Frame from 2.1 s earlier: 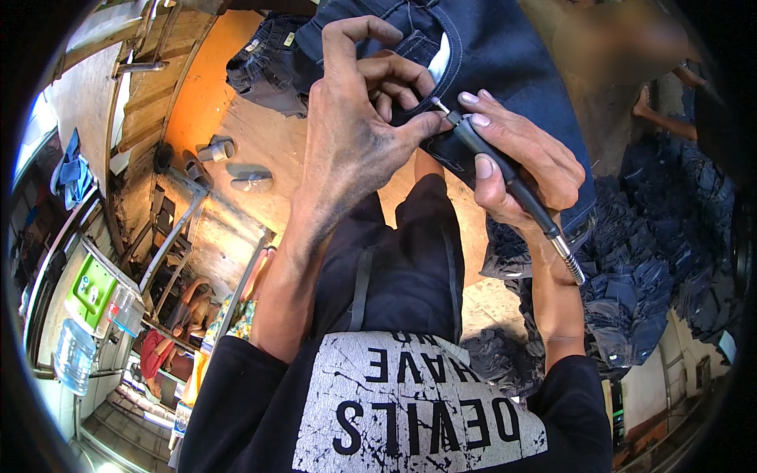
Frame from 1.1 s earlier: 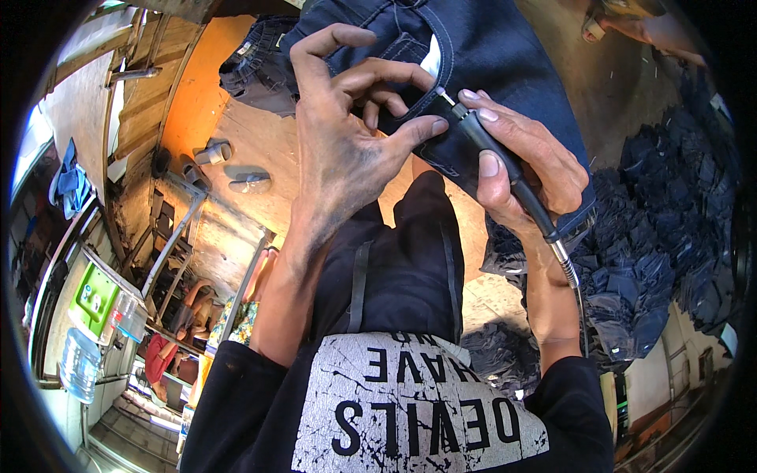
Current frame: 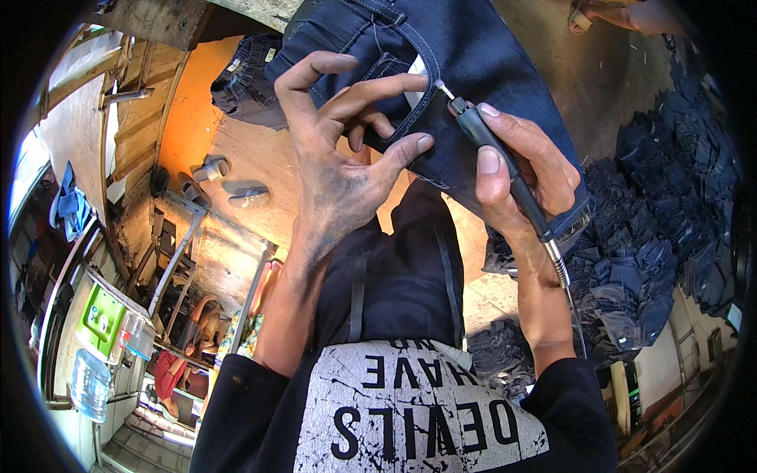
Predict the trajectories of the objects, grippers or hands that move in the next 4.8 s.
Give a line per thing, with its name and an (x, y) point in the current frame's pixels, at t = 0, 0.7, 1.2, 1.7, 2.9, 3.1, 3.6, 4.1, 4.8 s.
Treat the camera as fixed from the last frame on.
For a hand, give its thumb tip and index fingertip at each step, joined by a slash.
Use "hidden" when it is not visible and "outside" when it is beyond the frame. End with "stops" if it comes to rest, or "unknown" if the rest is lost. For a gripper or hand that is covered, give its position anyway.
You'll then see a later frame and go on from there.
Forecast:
black rotary grinder handpiece: (502, 160) (499, 144) (495, 157) (518, 172) (548, 235) (550, 235) (519, 246) (522, 244) (534, 238)
dark blue denim shorts: (467, 71) (463, 68) (466, 79) (460, 86) (436, 102) (429, 100) (430, 112) stops
left hand: (432, 147)/(374, 63) (433, 147)/(409, 73) (428, 140)/(361, 60) (438, 138)/(387, 61) (491, 193)/(447, 144) (478, 188)/(441, 146) (450, 191)/(437, 172) (450, 190)/(436, 171) (447, 186)/(434, 173)
right hand: (482, 150)/(483, 112) (476, 137)/(487, 100) (477, 148)/(478, 113) (502, 158)/(495, 124) (532, 209)/(539, 189) (534, 209)/(542, 190) (506, 229)/(504, 211) (506, 226)/(508, 206) (521, 218)/(523, 197)

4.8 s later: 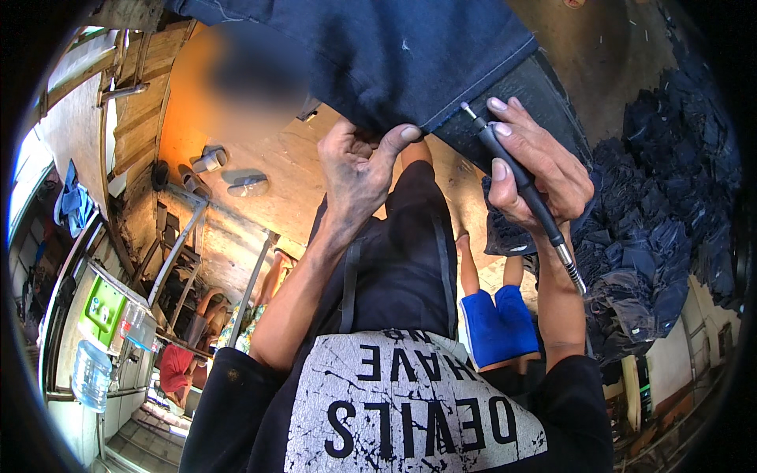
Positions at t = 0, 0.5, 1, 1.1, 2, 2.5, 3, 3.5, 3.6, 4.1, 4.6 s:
black rotary grinder handpiece: (518, 176) (513, 177) (526, 175) (524, 178) (510, 186) (518, 181) (527, 176) (535, 168) (537, 167) (547, 162) (548, 162)
dark blue denim shorts: (384, 50) (375, 51) (369, 42) (373, 44) (371, 46) (373, 47) (369, 39) stops
left hand: (411, 127)/(397, 117) (405, 128)/(394, 109) (395, 98)/(398, 96) (403, 100)/(399, 92) (409, 106)/(402, 89) (406, 104)/(402, 89) (408, 104)/(403, 94) (393, 100)/(398, 105) (395, 100)/(399, 103) (395, 101)/(392, 98) (386, 113)/(384, 119)
right hand: (499, 153)/(496, 124) (495, 158)/(493, 130) (511, 155)/(506, 127) (504, 159)/(501, 132) (490, 169)/(487, 140) (500, 161)/(498, 132) (511, 153)/(512, 122) (521, 145)/(525, 113) (521, 145)/(526, 111) (532, 138)/(537, 105) (536, 141)/(539, 108)

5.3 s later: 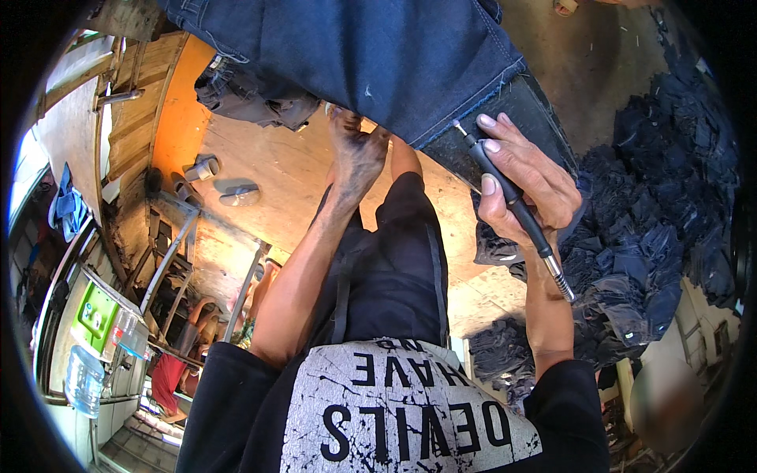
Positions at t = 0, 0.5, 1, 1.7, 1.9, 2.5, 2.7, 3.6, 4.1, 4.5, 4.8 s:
black rotary grinder handpiece: (506, 189) (606, 203) (519, 103) (574, 275) (577, 327) (465, 316) (459, 331) (527, 250) (558, 285) (471, 212) (482, 109)
dark blue denim shorts: (355, 57) (333, 16) (357, 12) (496, 162) (553, 233) (263, 102) (260, 88) (221, 79) stops
dark blue denim shorts: (499, 244) (499, 244) (499, 244) (499, 244) (499, 244) (499, 244) (499, 244) (572, 249) (587, 280) (506, 181) (413, 81)
left hand: (387, 109)/(386, 115) (338, 147)/(292, 89) outside (484, 85)/(456, 17) (520, 279)/(512, 248) (285, 173)/(285, 161) (212, 126)/(209, 113) (316, 205)/(323, 175) (572, 219)/(596, 218) (464, 12)/(517, 41) outside
right hand: (489, 170)/(487, 141) (601, 185)/(603, 146) (503, 57)/(522, 42) (588, 237)/(597, 234) (586, 303)/(596, 302) (449, 283)/(467, 276) (446, 296)/(466, 289) (540, 226)/(561, 234) (555, 266)/(580, 273) (438, 204)/(502, 184) (409, 74)/(478, 37)

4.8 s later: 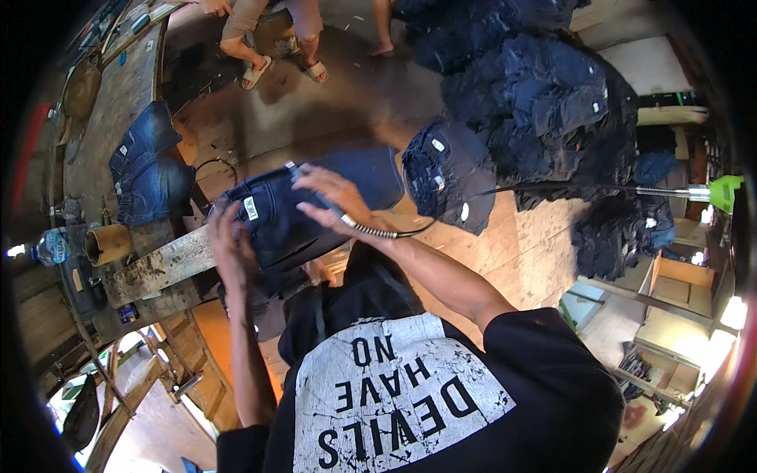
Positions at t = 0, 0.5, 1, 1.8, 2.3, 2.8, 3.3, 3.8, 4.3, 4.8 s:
black rotary grinder handpiece: (319, 195) (339, 178) (313, 216) (311, 220) (312, 219) (313, 215) (313, 213) (315, 212) (316, 209) (318, 206)
dark blue denim shorts: (305, 210) (305, 207) (302, 198) (304, 196) (304, 195) (304, 192) (304, 196) (301, 197) (304, 200) (304, 205)
left hand: (247, 225)/(240, 202) (291, 223)/(272, 214) (286, 232)/(253, 208) (280, 232)/(253, 214) (282, 230)/(250, 213) (282, 229)/(248, 215) (283, 230)/(245, 214) (282, 233)/(245, 218) (287, 233)/(246, 217) (290, 235)/(250, 218)
right hand: (300, 210)/(297, 187) (314, 195)/(315, 172) (302, 219)/(291, 208) (300, 225)/(288, 217) (302, 223)/(289, 214) (302, 221)/(290, 211) (303, 217)/(291, 207) (305, 215)/(291, 205) (306, 209)/(293, 200) (307, 208)/(295, 197)

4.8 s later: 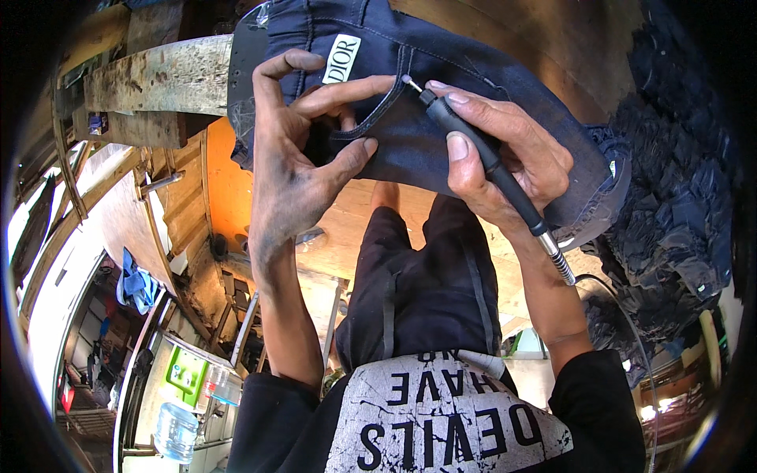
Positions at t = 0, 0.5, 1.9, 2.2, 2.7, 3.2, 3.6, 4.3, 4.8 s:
black rotary grinder handpiece: (481, 154) (490, 149) (567, 208) (523, 118) (549, 83) (541, 222) (524, 229) (528, 219) (535, 215)
dark blue denim shorts: (438, 95) (439, 99) (398, 90) (316, 97) (339, 108) (353, 123) (364, 135) stops
left hand: (381, 144)/(321, 61) (381, 150)/(326, 65) (359, 31)/outside (227, 28)/(188, 23) (437, 170)/(414, 141) (440, 181)/(427, 177) stops
right hand: (457, 131)/(453, 95) (460, 128)/(461, 94) (520, 160)/(550, 125) (475, 94)/(493, 58) (498, 73)/(504, 45) (514, 202)/(509, 181) (502, 210)/(490, 192) (507, 200)/(497, 177) (516, 195)/(506, 170)

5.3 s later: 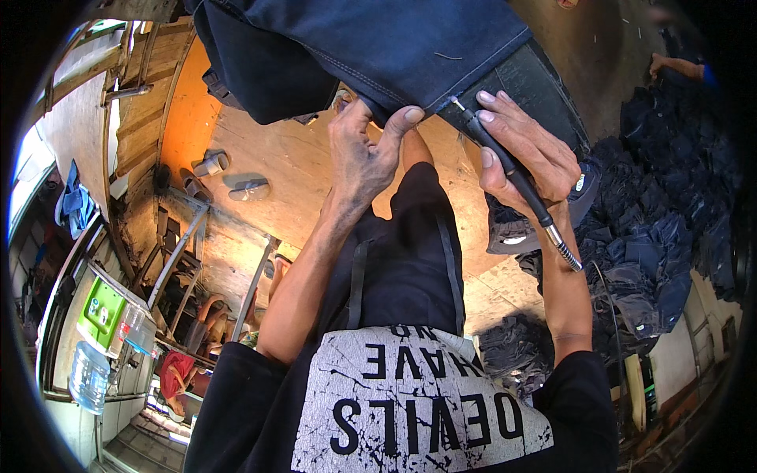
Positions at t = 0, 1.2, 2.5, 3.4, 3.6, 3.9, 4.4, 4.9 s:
black rotary grinder handpiece: (509, 164) (509, 163) (521, 163) (523, 162) (525, 159) (528, 155) (534, 152) (543, 144)
left hand: (422, 110)/(404, 112) (418, 92)/(413, 92) (412, 97)/(412, 83) (411, 94)/(409, 87) (412, 92)/(409, 85) (414, 93)/(410, 83) (417, 90)/(405, 76) (414, 90)/(388, 69)
right hand: (488, 141)/(484, 112) (491, 146)/(485, 120) (509, 147)/(505, 113) (502, 143)/(498, 117) (505, 140)/(502, 114) (512, 137)/(508, 108) (522, 134)/(521, 98) (533, 123)/(532, 87)

